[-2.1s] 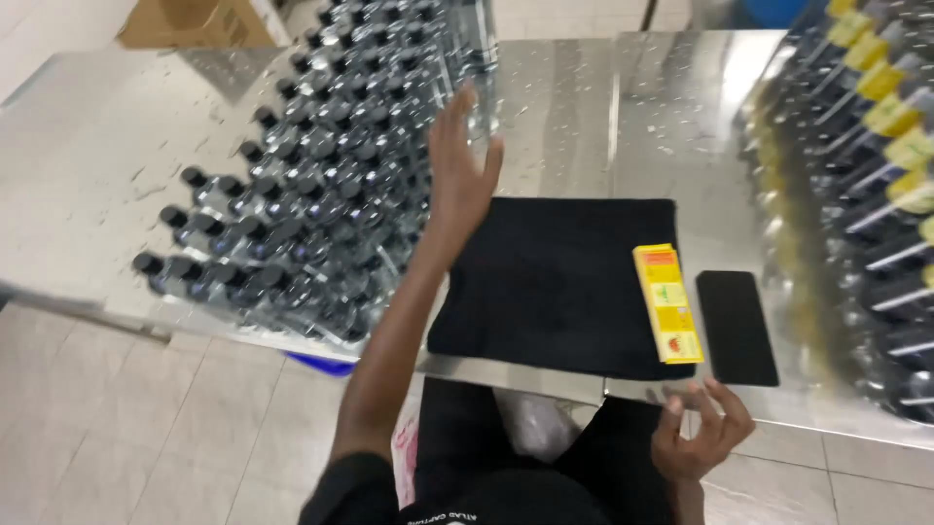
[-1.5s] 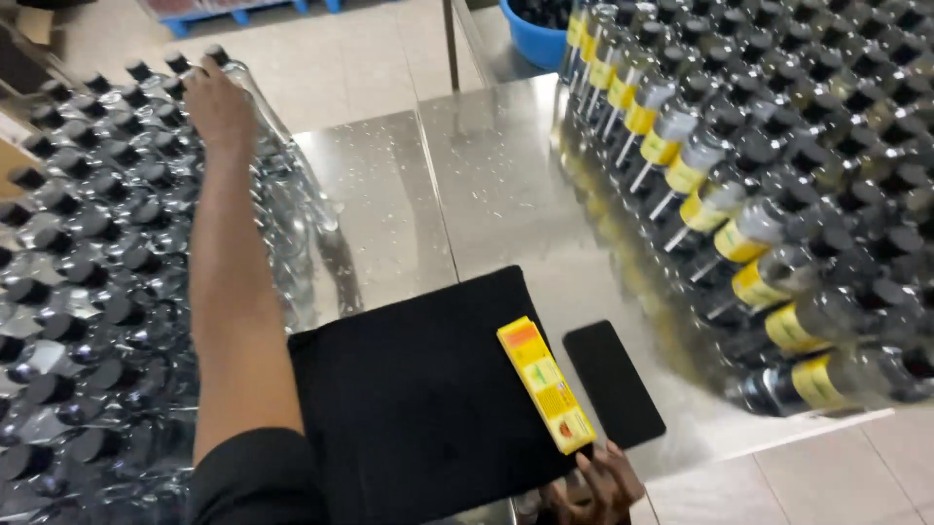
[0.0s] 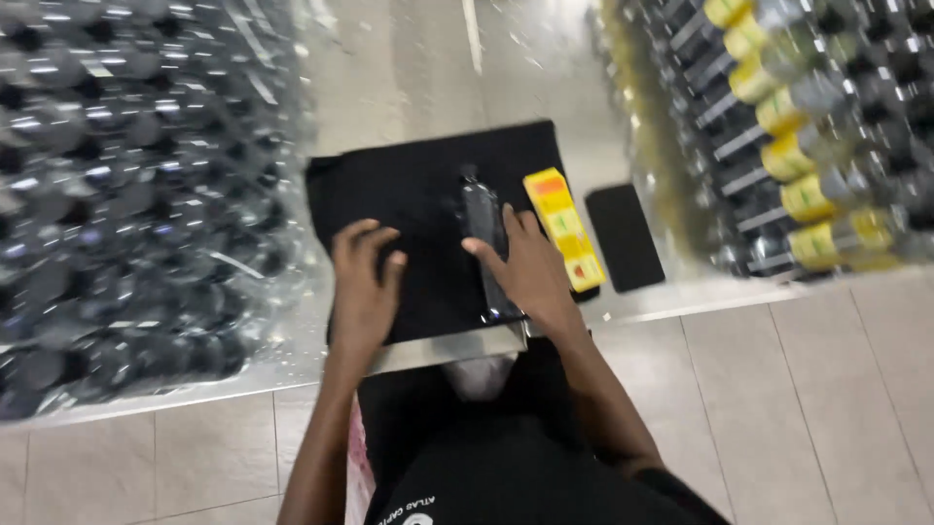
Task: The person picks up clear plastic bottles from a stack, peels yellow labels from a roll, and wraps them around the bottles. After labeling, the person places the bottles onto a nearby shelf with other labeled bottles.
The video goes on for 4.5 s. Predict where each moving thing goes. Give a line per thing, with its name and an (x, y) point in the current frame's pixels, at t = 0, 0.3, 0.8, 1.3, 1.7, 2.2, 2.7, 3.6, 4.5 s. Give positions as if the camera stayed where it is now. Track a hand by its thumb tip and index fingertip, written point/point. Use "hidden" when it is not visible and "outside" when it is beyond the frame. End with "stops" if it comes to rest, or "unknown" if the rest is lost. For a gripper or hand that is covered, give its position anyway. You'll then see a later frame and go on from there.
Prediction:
clear plastic bottle with black cap: (486, 245) (500, 241) (501, 233) (493, 232) stops
yellow label: (563, 230) (563, 230) (553, 248) (543, 276) (539, 291) (541, 298) (556, 294) (544, 307) (632, 268)
white backing paper strip: hidden hidden hidden (543, 276) (539, 291) (557, 293) (571, 325) (544, 307) (344, 289)
left hand: (400, 253)/(397, 235) (436, 262)/(445, 243) (539, 306)/(542, 275) (511, 243)/(512, 229) (522, 275)/(521, 260) (514, 273)/(509, 258) (543, 265)/(523, 228) (535, 330)/(540, 303) (273, 276)/(276, 268)
right hand: (473, 238)/(507, 208) (551, 271)/(561, 247) (586, 273)/(584, 261) (566, 276)/(578, 257) (519, 284)/(538, 258) (578, 283)/(578, 293) (623, 290)/(611, 258) (539, 329)/(545, 319) (669, 290)/(673, 295)

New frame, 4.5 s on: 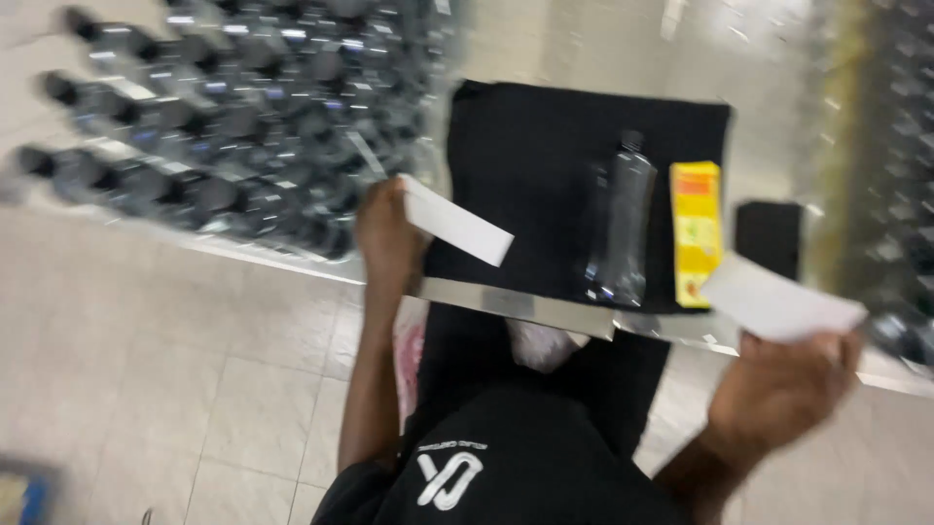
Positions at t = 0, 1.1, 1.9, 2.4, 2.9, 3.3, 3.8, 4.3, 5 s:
clear plastic bottle with black cap: (628, 222) (628, 222) (628, 222) (628, 222) (628, 222) (628, 222) (615, 217) (608, 224) (608, 224)
yellow label: (778, 302) (661, 286) (657, 264) (662, 239) (639, 235) (663, 234) (627, 237) (624, 226) (623, 219)
left hand: (403, 187)/(406, 181) (635, 319)/(642, 223) (620, 263)/(611, 252) (633, 242)/(624, 234) (601, 250)/(582, 253) (625, 239)/(606, 241) (601, 235)/(588, 222) (591, 225)/(580, 203) (590, 217)/(578, 198)
right hand: (827, 341)/(829, 347) (663, 293)/(675, 271) (696, 267)/(701, 271) (699, 236)/(712, 239) (672, 222)/(690, 218) (695, 228)/(696, 226) (663, 234)/(667, 233) (660, 221)/(670, 222) (660, 208)/(670, 213)

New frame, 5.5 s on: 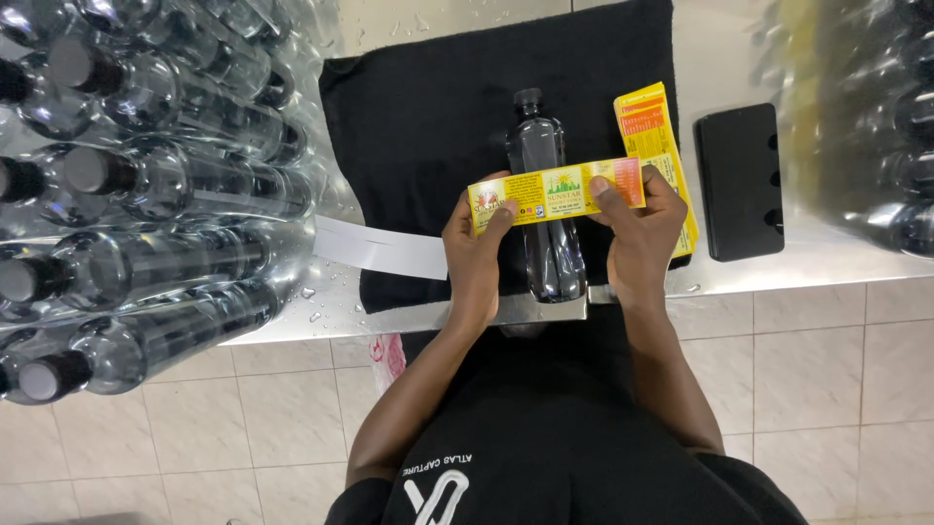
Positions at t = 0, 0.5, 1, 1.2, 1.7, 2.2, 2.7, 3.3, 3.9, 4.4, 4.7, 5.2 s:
clear plastic bottle with black cap: (544, 198) (544, 198) (544, 198) (544, 198) (543, 197) (542, 188) (652, 206) (634, 285) (605, 297) (715, 315) (737, 331) (687, 274)
yellow label: (556, 193) (556, 190) (557, 190) (557, 190) (550, 191) (542, 190) (633, 242) (640, 243) (639, 345) (723, 347) (742, 365) (694, 320)
left hand: (519, 202)/(503, 177) (519, 200)/(503, 176) (521, 199)/(504, 175) (521, 201)/(504, 177) (523, 202)/(511, 203) (526, 200)/(506, 168) (533, 281)/(476, 229) (633, 345)/(642, 302) (572, 365)/(657, 269) (677, 327)/(708, 294) (704, 345)/(700, 301) (687, 382)/(661, 294)
right hand: (597, 177)/(611, 176) (594, 174)/(609, 173) (597, 172)/(611, 173) (596, 172)/(610, 172) (580, 180)/(595, 189) (568, 246)/(588, 189) (577, 295)/(605, 242) (565, 281)/(599, 260) (556, 324)/(598, 282) (714, 437)/(647, 377) (760, 448)/(687, 413) (605, 361)/(639, 295)

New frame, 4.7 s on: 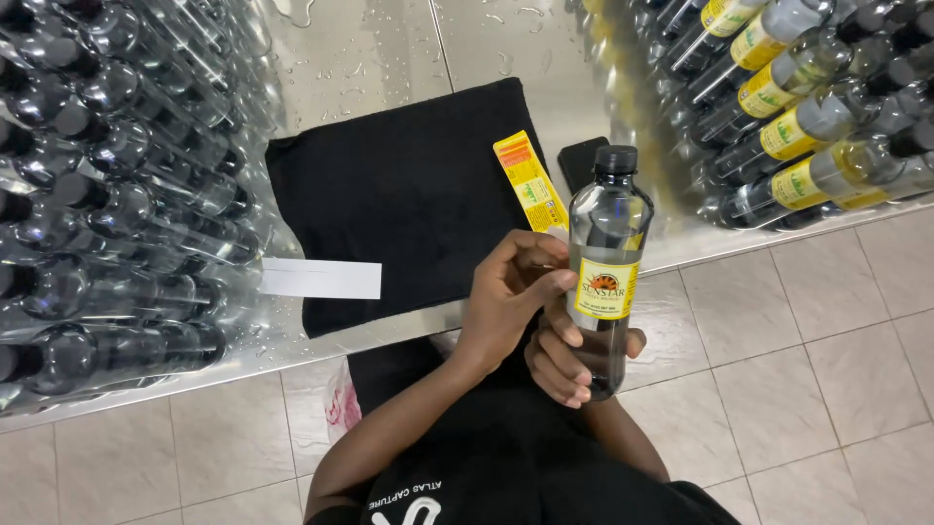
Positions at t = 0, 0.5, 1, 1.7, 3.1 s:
clear plastic bottle with black cap: (604, 274) (555, 234) (498, 250) (505, 252) (602, 201)
yellow label: (603, 287) (561, 260) (513, 266) (509, 266) (580, 216)
left hand: (568, 272)/(562, 245) (556, 296)/(518, 228) (513, 259)/(495, 211) (538, 264)/(514, 208) (613, 301)/(551, 201)
right hand: (641, 359)/(578, 340) (515, 322)/(532, 266) (511, 337)/(540, 246) (509, 320)/(586, 253) (560, 227)/(611, 188)

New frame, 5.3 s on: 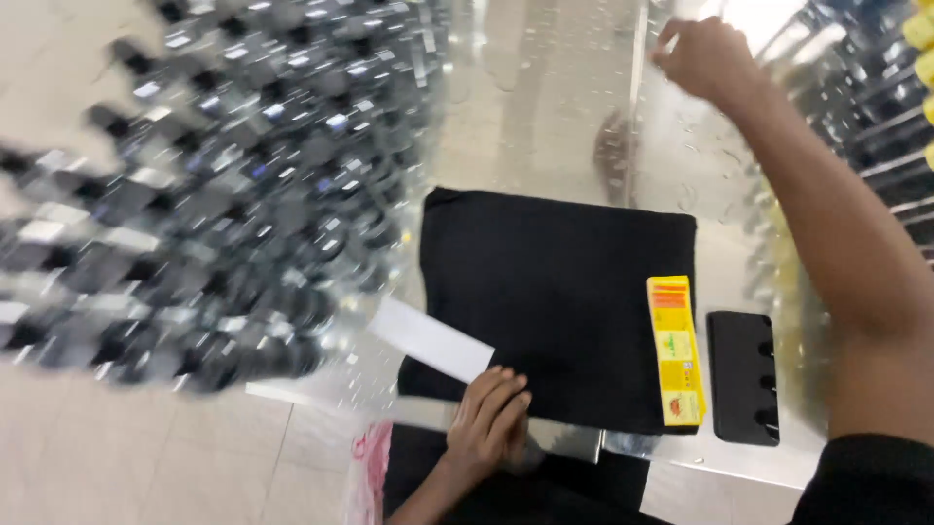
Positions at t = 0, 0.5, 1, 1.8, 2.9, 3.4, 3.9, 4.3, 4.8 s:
clear plastic bottle with black cap: hidden hidden outside (588, 346) (592, 353) stops
yellow label: hidden hidden hidden (689, 373) (689, 373) (689, 373) (689, 373) (684, 370) (699, 393)
left hand: (525, 411)/(529, 393) (507, 424)/(509, 409) (502, 412)/(510, 400) (551, 406)/(554, 389) unknown

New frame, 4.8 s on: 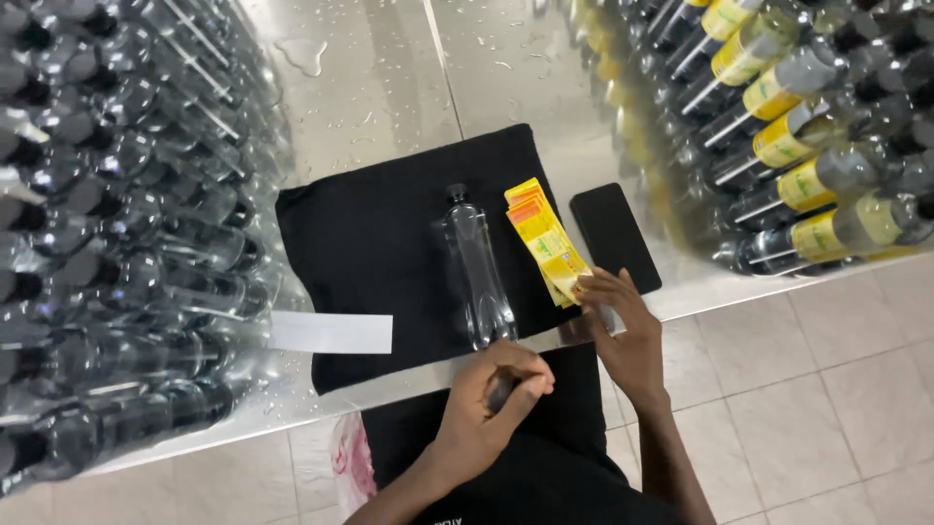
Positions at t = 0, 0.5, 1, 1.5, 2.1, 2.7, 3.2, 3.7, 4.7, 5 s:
yellow label: (555, 251) (583, 259) (611, 314) (648, 344) (608, 348) (492, 306) (497, 383) (554, 412) (574, 389) (608, 335)
white backing paper strip: hidden hidden (605, 311) (636, 335) (596, 344) (542, 328) (517, 397) (556, 386) (357, 342) (314, 334)
left hand: (538, 375)/(544, 370) (455, 345)/(457, 334) (548, 308)/(540, 287) (583, 333)/(572, 306) (585, 344)/(580, 334) (452, 305)/(450, 298) (481, 357)/(458, 330) (546, 469)/(540, 397) (277, 333)/(285, 318) (251, 339)/(240, 330)
right hand: (585, 304)/(577, 294) (636, 290)/(638, 284) (678, 330)/(688, 317) (590, 344)/(600, 319) (591, 352)/(594, 321) (592, 357)/(592, 335) (573, 354)/(560, 319) (596, 377)/(595, 361) (671, 391)/(676, 381) (674, 343)/(677, 337)

